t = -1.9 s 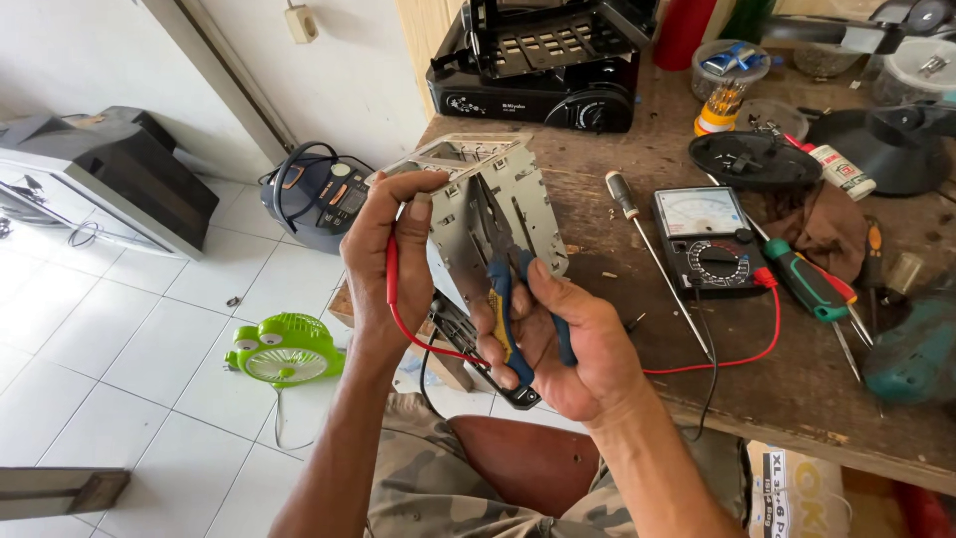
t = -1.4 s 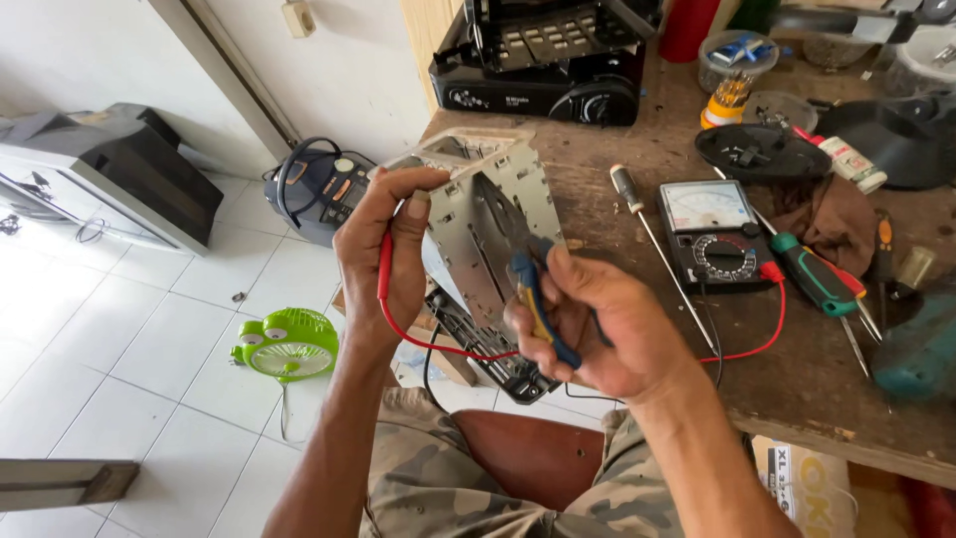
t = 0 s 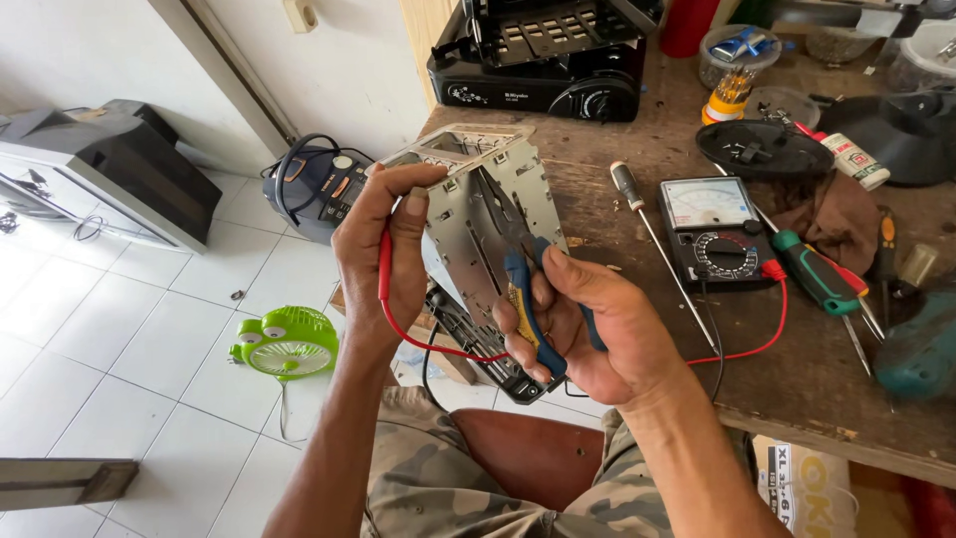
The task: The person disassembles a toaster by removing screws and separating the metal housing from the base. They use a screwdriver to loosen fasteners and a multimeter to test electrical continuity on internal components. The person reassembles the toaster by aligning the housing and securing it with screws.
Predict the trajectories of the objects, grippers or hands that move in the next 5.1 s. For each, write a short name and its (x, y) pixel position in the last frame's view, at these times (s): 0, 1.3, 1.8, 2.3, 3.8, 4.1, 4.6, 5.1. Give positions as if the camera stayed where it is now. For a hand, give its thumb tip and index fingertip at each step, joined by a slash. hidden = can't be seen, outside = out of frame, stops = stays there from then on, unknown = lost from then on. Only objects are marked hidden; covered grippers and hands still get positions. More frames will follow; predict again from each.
toaster with exposed metal chassis: (478, 244) (495, 246) (493, 244) (495, 248) (473, 237) (476, 234) (484, 232) (511, 236)
blue-handled pliers: (523, 262) (785, 293) (790, 296) (789, 327) stops
left hand: (417, 191)/(441, 177) (427, 192)/(448, 173) (425, 192)/(450, 170) (427, 200)/(452, 178) (442, 194)/(470, 172) (449, 197)/(475, 175) stops
right hand: (551, 251)/(543, 301) (759, 308)/(802, 319) (734, 322)/(799, 317) (533, 155)/(533, 126) (501, 246)/(468, 215) (499, 250)/(467, 207) (505, 246)/(469, 208) (508, 239)/(476, 207)

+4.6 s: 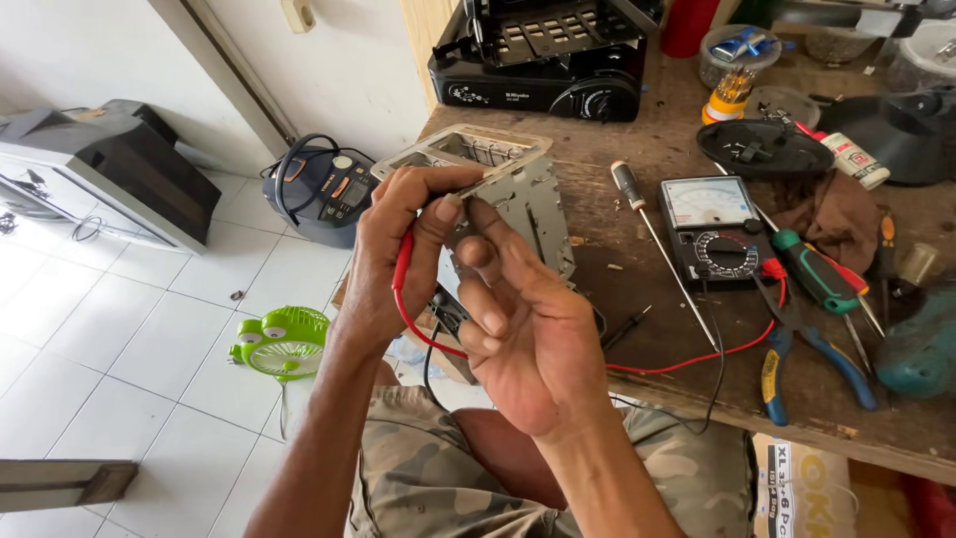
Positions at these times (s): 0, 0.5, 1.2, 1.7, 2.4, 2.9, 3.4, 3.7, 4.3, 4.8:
toaster with exposed metal chassis: (485, 232) (513, 235) (510, 242) (498, 238) (484, 258) (482, 256) (488, 253) (486, 255) (484, 256) (500, 261)
red multimeter probe: (403, 257) (405, 256) (387, 243) (377, 230) (379, 222) (379, 217) (383, 225) (384, 231) (382, 227) (431, 259)
left hand: (447, 197)/(477, 175) (453, 197)/(476, 174) (450, 206)/(478, 175) (440, 196)/(471, 161) (445, 188)/(469, 160) (449, 182)/(474, 154) (433, 181)/(421, 138) (434, 184)/(397, 129) (434, 181)/(410, 123) (464, 217)/(484, 213)
right hand: (507, 246)/(470, 208) (509, 239)/(477, 207) (502, 246)/(471, 212) (486, 242)/(462, 199) (472, 170)/(500, 98) (479, 169)/(502, 133) (477, 158)/(483, 127) (497, 145)/(493, 140) (495, 156)/(483, 144) (520, 189)/(523, 165)

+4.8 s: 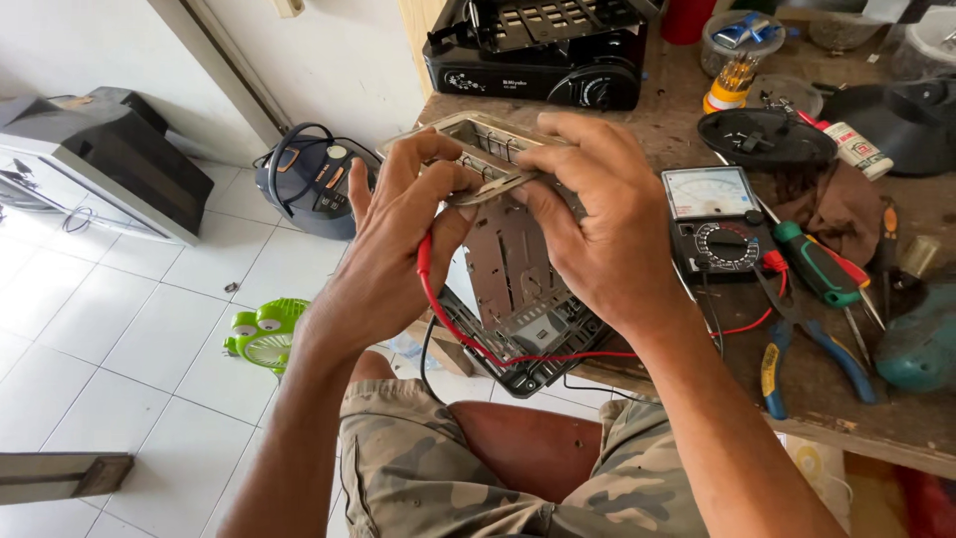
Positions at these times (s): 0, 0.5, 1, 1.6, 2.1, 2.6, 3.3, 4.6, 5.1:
toaster with exposed metal chassis: (496, 254) (498, 255) (516, 247) (506, 236) stops
red multimeter probe: (424, 251) (420, 241) (389, 225) (369, 201) (367, 205) (361, 205) (378, 220) (579, 500) (579, 500)
green-handled screwdriver: (814, 263) (814, 263) (814, 263) (808, 258) (853, 267) (823, 291) stops
teal cordless drill: (920, 341) (920, 341) (920, 341) (920, 341) (920, 341) (920, 341) (920, 341) outside (941, 324)
left hand: (459, 207)/(479, 204) (463, 197)/(478, 205) (468, 192)/(478, 195) (446, 162)/(455, 174) (448, 165)/(462, 171) (444, 166)/(457, 173) (450, 171)/(463, 174) (444, 171)/(460, 169) (446, 169)/(457, 167)
right hand: (517, 178)/(520, 153) (494, 181)/(509, 155) (599, 198)/(624, 144) (806, 283)/(837, 265) (845, 291)/(876, 253) (696, 342)/(707, 305) (454, 372)/(408, 373) outside (870, 345)/(885, 325)

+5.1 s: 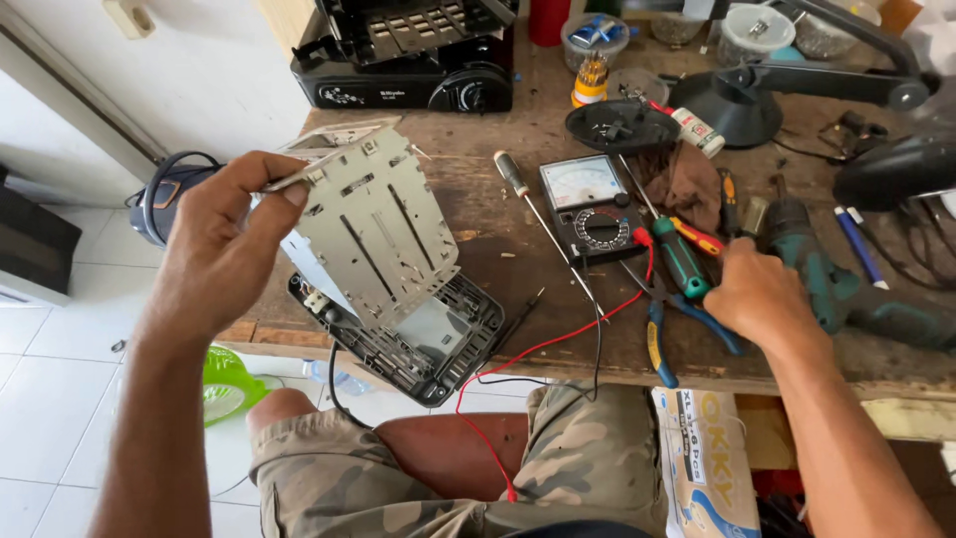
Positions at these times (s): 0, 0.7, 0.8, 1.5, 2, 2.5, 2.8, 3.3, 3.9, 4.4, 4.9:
toaster with exposed metal chassis: (376, 247) (357, 261) (362, 257) (349, 262) (349, 263) (350, 258) (352, 246) (350, 244) (364, 242) (363, 242) (376, 245)
flat metal prying tool: hidden (762, 247) (719, 240) (360, 232) (356, 208) (366, 202) (400, 195) (391, 164) (399, 148) (401, 161) (412, 159)
left hand: (299, 191)/(313, 187) (293, 188)/(322, 183) (295, 193)/(327, 180) (299, 197)/(313, 205) (304, 204)/(329, 175) (310, 197)/(334, 180) (283, 160)/(313, 170) (276, 155)/(319, 149) (304, 172)/(339, 159) (309, 169)/(344, 165) (318, 182)/(342, 183)
right hand: (727, 296)/(736, 276) (779, 267)/(767, 253) (728, 260)/(715, 237) (389, 257)/(370, 219) (406, 244)/(370, 205) (406, 227)/(381, 204) (431, 222)/(410, 206) (424, 192)/(402, 164) (433, 163)/(405, 153) (424, 183)/(412, 179) (436, 174)/(425, 172)

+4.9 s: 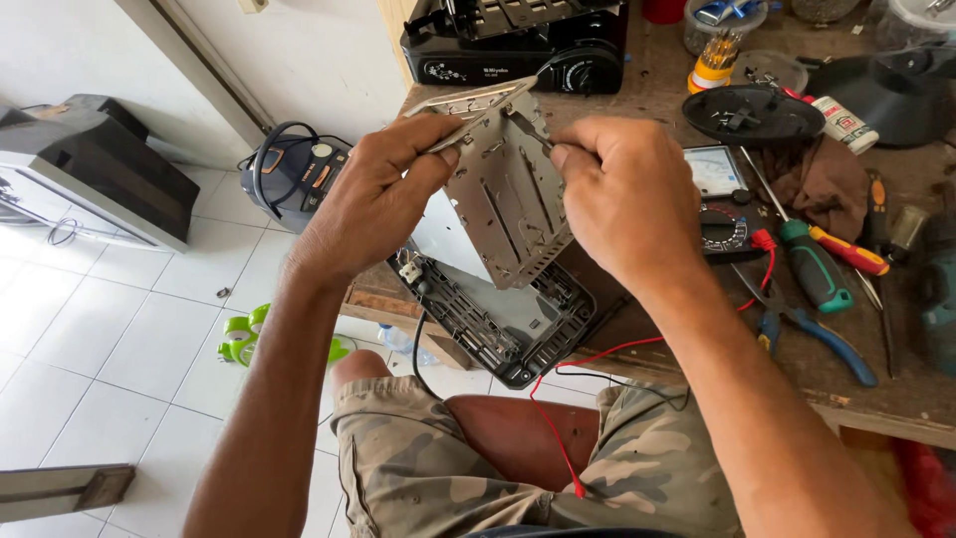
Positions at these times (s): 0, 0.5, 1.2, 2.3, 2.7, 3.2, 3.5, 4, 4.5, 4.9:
toaster with exposed metal chassis: (493, 221) (491, 222) (497, 224) (497, 218) (473, 233) (478, 219) (487, 226) (476, 221) (482, 209) (479, 207)
flat metal prying tool: (536, 136) (626, 160) (564, 82) (600, 185) (603, 233) (602, 230) (622, 215) (584, 254) (606, 198) (615, 175)
left hand: (448, 152)/(466, 156) (460, 158)/(465, 170) (472, 166)/(463, 181) (508, 252)/(516, 235) (511, 282)/(483, 219) (513, 282)/(466, 208) (510, 287)/(457, 200) (521, 286)/(381, 174) (537, 236)/(381, 157) (511, 213)/(387, 147)
right hand: (560, 153)/(546, 150) (594, 165)/(590, 163) (532, 99)/(535, 114) (553, 206)/(579, 170) (560, 257)/(584, 207) (571, 256)/(601, 204) (596, 257)/(620, 204) (570, 255)/(571, 231) (582, 205)/(578, 177) (589, 182)/(588, 152)

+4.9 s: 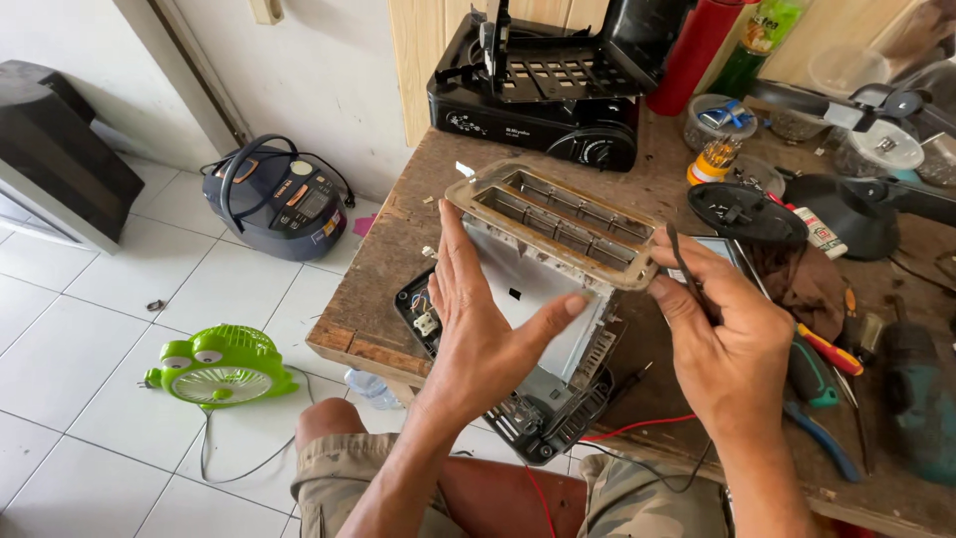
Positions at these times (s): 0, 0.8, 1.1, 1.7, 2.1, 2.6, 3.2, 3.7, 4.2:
toaster with exposed metal chassis: (541, 284) (534, 283) (531, 280) (533, 280) (530, 281) (532, 303) (530, 319) (534, 304) (539, 302)
flat metal prying tool: (687, 275) (673, 223) (662, 197) (653, 181) (647, 195) hidden hidden (705, 346) (716, 340)
left hand: (582, 298)/(445, 205) (539, 241)/(436, 186) (528, 216)/(429, 183) (520, 204)/(431, 180) (513, 214)/(445, 184) (505, 332)/(449, 250) (479, 321)/(443, 262) (521, 377)/(423, 275) (570, 394)/(497, 290)
right hand: (659, 276)/(659, 247) (644, 226)/(647, 203) (630, 192)/(627, 173) (628, 189)/(625, 173) (626, 210)/(616, 192) (602, 379)/(617, 347) (632, 387)/(619, 345) (653, 358)/(657, 324) (655, 342)/(660, 310)

